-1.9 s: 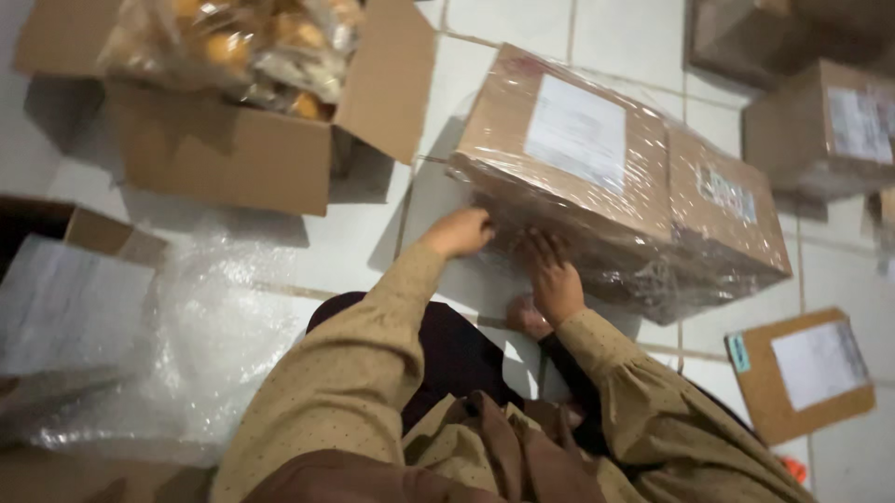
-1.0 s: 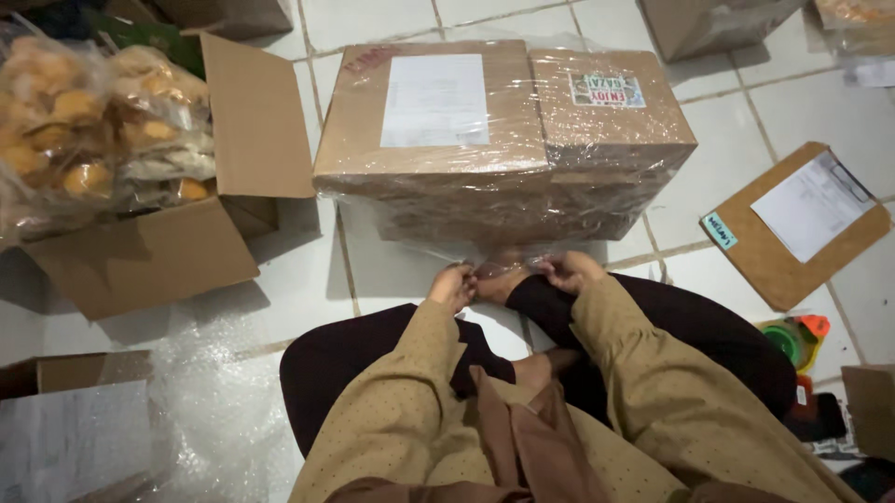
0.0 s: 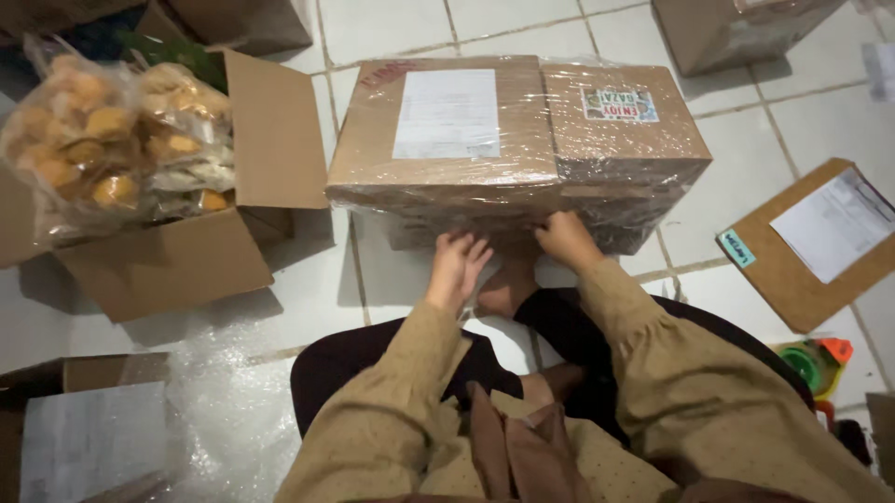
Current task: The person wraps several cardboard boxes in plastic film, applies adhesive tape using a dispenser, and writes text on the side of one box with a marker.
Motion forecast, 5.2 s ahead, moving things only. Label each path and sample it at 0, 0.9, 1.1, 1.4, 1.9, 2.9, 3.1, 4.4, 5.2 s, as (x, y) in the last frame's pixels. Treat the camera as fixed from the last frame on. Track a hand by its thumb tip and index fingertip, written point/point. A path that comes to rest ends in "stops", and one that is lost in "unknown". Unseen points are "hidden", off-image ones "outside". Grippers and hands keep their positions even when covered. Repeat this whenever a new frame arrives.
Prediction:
green and yellow tape dispenser: (811, 366) (811, 366) (811, 366) (811, 366) (839, 373) (561, 342) (489, 337) (577, 253) (682, 241)
left hand: (468, 243)/(461, 230) (504, 302)/(500, 292) (459, 237)/(464, 230) (455, 273)/(444, 270) (551, 257)/(552, 250) (531, 317)/(543, 306) (471, 313)/(480, 313) (393, 261)/(388, 250) (554, 258)/(584, 245)
right hand: (526, 233)/(530, 232) (578, 265)/(578, 262) (607, 250)/(602, 239) (808, 304)/(805, 297) (809, 364)/(849, 377) (593, 354)/(587, 307) (519, 344)/(483, 320) (589, 276)/(550, 261) (667, 269)/(624, 250)

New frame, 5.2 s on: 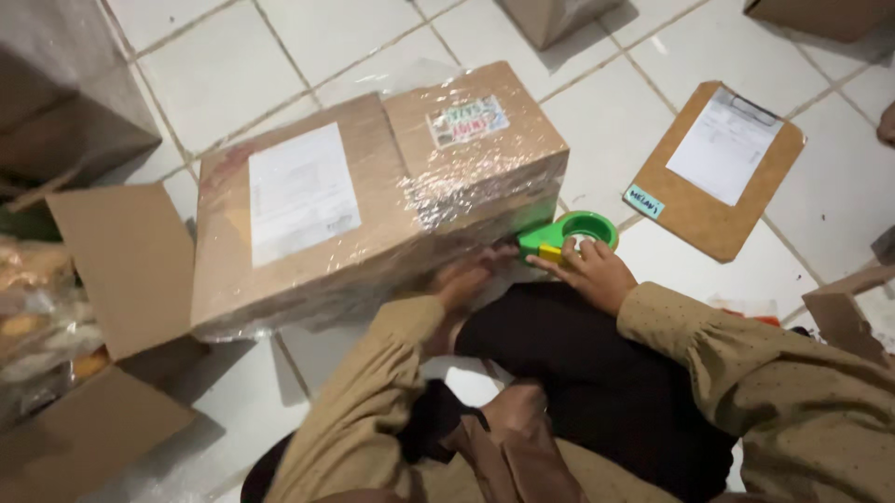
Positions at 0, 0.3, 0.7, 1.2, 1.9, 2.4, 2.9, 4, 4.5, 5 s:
green and yellow tape dispenser: (566, 239) (626, 218) (607, 194) (670, 233) (657, 270) (536, 346) (337, 469) (221, 433) (228, 432) (359, 337)
left hand: (475, 283)/(498, 259) (466, 275)/(485, 249) (537, 262)/(551, 230) (520, 226)/(526, 200) (420, 273)/(422, 258) (329, 297)/(283, 295) (337, 394)/(355, 379) (232, 324)/(208, 332) (276, 304)/(304, 291) (332, 321)/(290, 300)
right hand: (575, 259)/(527, 257) (632, 237)/(585, 242) (600, 218)/(558, 218) (690, 251)/(688, 205) (671, 297)/(683, 246) (578, 348)/(551, 301) (390, 442)/(334, 453) (311, 389)/(253, 400) (316, 394)/(256, 404) (426, 325)/(373, 329)

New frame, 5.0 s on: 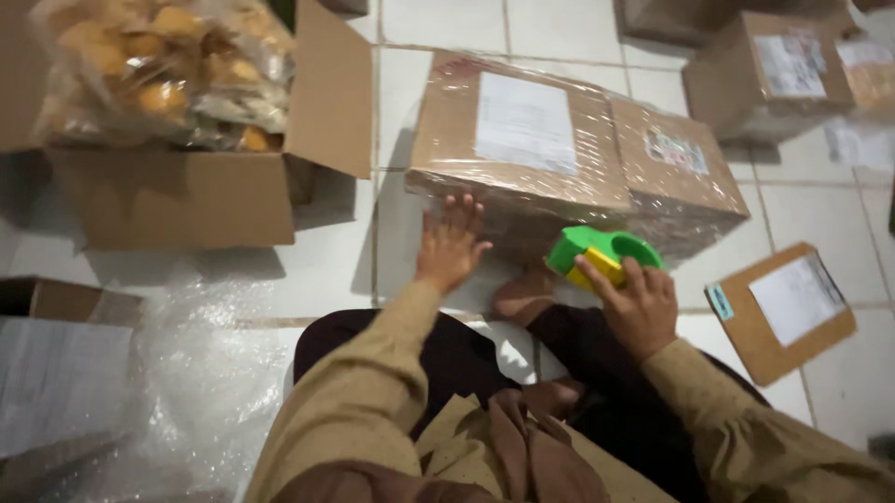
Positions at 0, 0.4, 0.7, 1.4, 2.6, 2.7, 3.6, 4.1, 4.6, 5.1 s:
green and yellow tape dispenser: (598, 258) (696, 280) (717, 280) (757, 271) (699, 358) (697, 362) (706, 348) stops
left hand: (483, 243)/(472, 205) (471, 241)/(466, 203) (442, 271)/(427, 232) (672, 324)/(718, 306) (681, 266)/(687, 247) (679, 289)/(687, 272) (518, 237)/(512, 235) (418, 221)/(411, 204) (416, 229)/(419, 210) (416, 235)/(407, 218)
right hand: (616, 287)/(581, 262) (721, 303)/(691, 282) (752, 302)/(718, 285) (805, 291)/(772, 282) (729, 359)/(722, 328) (732, 371)/(727, 345) (555, 270)/(541, 251) (558, 249)/(559, 244) (501, 292)/(493, 281) (450, 250)/(442, 237)

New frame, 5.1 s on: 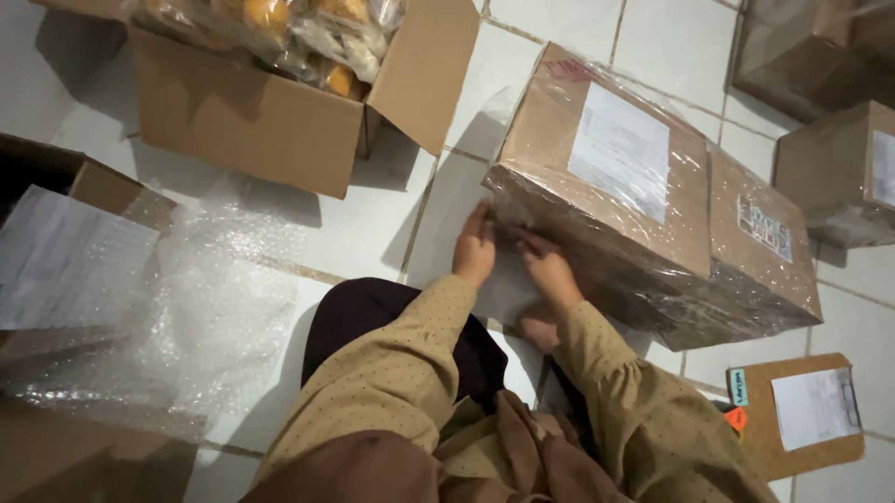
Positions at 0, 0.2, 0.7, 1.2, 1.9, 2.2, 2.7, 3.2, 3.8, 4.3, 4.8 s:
film-wrapped bundle of cardboard boxes: (650, 200) (650, 200) (650, 200) (650, 200) (650, 200) (639, 235) (625, 253) (620, 223) (680, 198) (694, 196) (702, 219)
left hand: (487, 220)/(483, 199) (489, 230)/(486, 200) (485, 226)/(481, 194) (473, 244)/(474, 208) (553, 260)/(569, 216) (580, 239)/(597, 203) (547, 309)/(552, 257) (506, 119)/(499, 139) (664, 21)/(633, 28) (684, 68)/(686, 25) (613, 385)/(608, 376)
right hand: (518, 247)/(513, 231) (521, 253)/(521, 241) (599, 297)/(592, 286) (713, 363)/(698, 350) (684, 357)/(682, 356) (653, 350)/(697, 298) (612, 407)/(621, 357) (784, 282)/(786, 293) (778, 345)/(747, 330) (769, 338)/(760, 332) (746, 355)/(740, 355)

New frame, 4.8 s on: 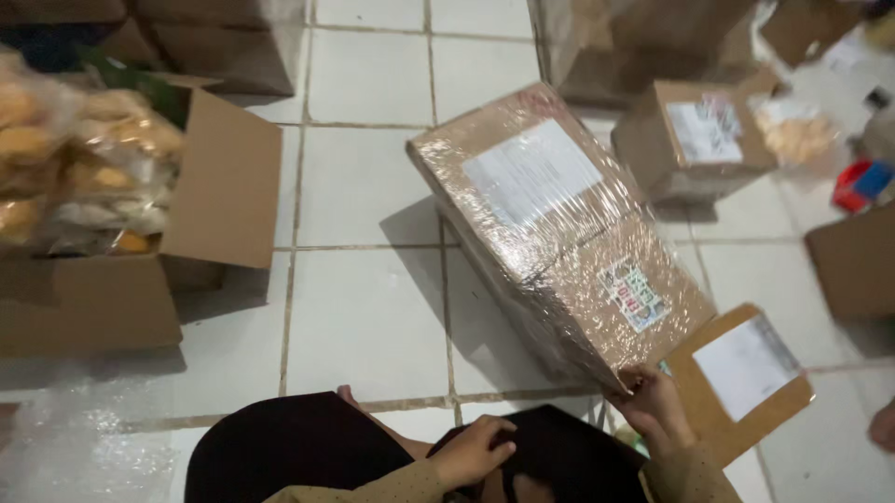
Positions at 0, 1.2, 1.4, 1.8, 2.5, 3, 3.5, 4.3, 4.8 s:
film-wrapped bundle of cardboard boxes: (559, 235) (471, 251) (475, 255) (497, 276) (489, 266) (493, 288) (511, 336) (517, 353) (512, 347)
left hand: (509, 451)/(508, 436) (414, 377)/(394, 387) (424, 380)/(385, 384) (389, 380)/(361, 373) (337, 273)/(324, 253) (305, 319)/(303, 303) (329, 440)/(307, 405) outside (349, 451)/(354, 448)
right hand: (629, 362)/(626, 363) (533, 119)/(540, 106) (545, 128)/(558, 134) (612, 179)/(622, 197) (654, 346)/(645, 352) (661, 386)/(648, 370) (492, 437)/(487, 404) (523, 347)/(523, 314) (541, 426)/(538, 379)

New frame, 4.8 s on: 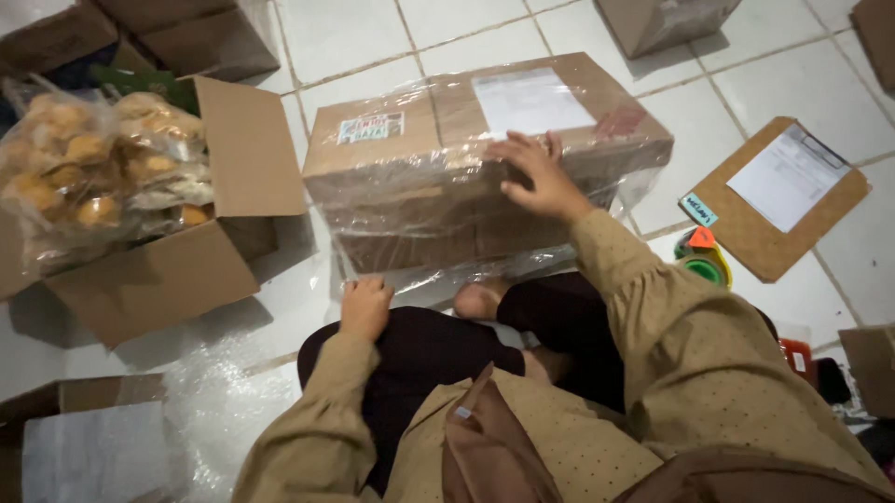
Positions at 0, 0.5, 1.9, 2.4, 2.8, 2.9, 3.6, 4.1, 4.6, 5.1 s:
left hand: (382, 299)/(387, 298) (357, 300)/(369, 282) (442, 293)/(447, 284) (444, 301)/(447, 293) (444, 302)/(448, 296) (447, 309)/(451, 303) (410, 303)/(392, 279) (320, 274)/(321, 260) (378, 274)/(360, 237) (594, 237)/(624, 213)
right hand: (500, 192)/(484, 153) (615, 248)/(609, 240) (556, 266)/(559, 258) (574, 260)/(566, 258) (605, 268)/(599, 269) (607, 274)/(599, 275) (625, 267)/(620, 239) (582, 268)/(567, 224) (577, 261)/(567, 227) (660, 245)/(648, 234)

